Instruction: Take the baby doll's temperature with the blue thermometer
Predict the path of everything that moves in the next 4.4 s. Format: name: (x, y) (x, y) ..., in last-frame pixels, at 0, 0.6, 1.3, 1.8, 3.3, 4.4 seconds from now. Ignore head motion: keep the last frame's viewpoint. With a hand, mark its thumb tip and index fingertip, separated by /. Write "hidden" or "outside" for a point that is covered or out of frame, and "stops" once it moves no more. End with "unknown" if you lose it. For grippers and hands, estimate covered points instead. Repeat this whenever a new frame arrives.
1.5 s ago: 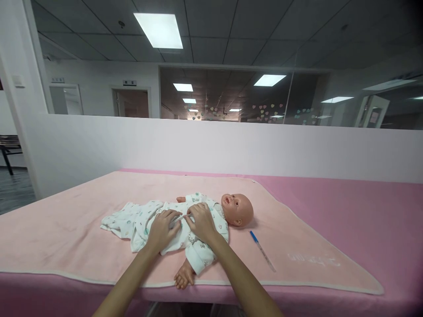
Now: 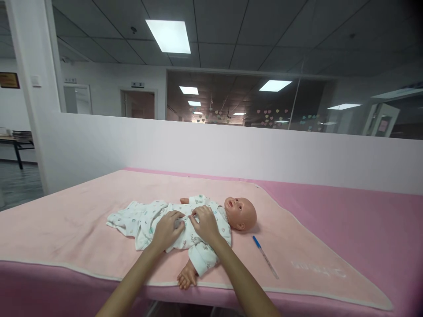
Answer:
blue-capped thermometer: (265, 257) (265, 257) (265, 257) (265, 257) (264, 241) (230, 152)
left hand: (182, 221)/(186, 219) (181, 219)/(185, 221) (183, 218)/(186, 218) (184, 219)/(187, 219) (186, 216)/(189, 212) (192, 196)/(196, 195)
right hand: (192, 215)/(193, 217) (191, 216)/(193, 217) (192, 215)/(193, 217) (192, 216)/(193, 217) (273, 248)/(267, 252) (220, 151)/(215, 164)

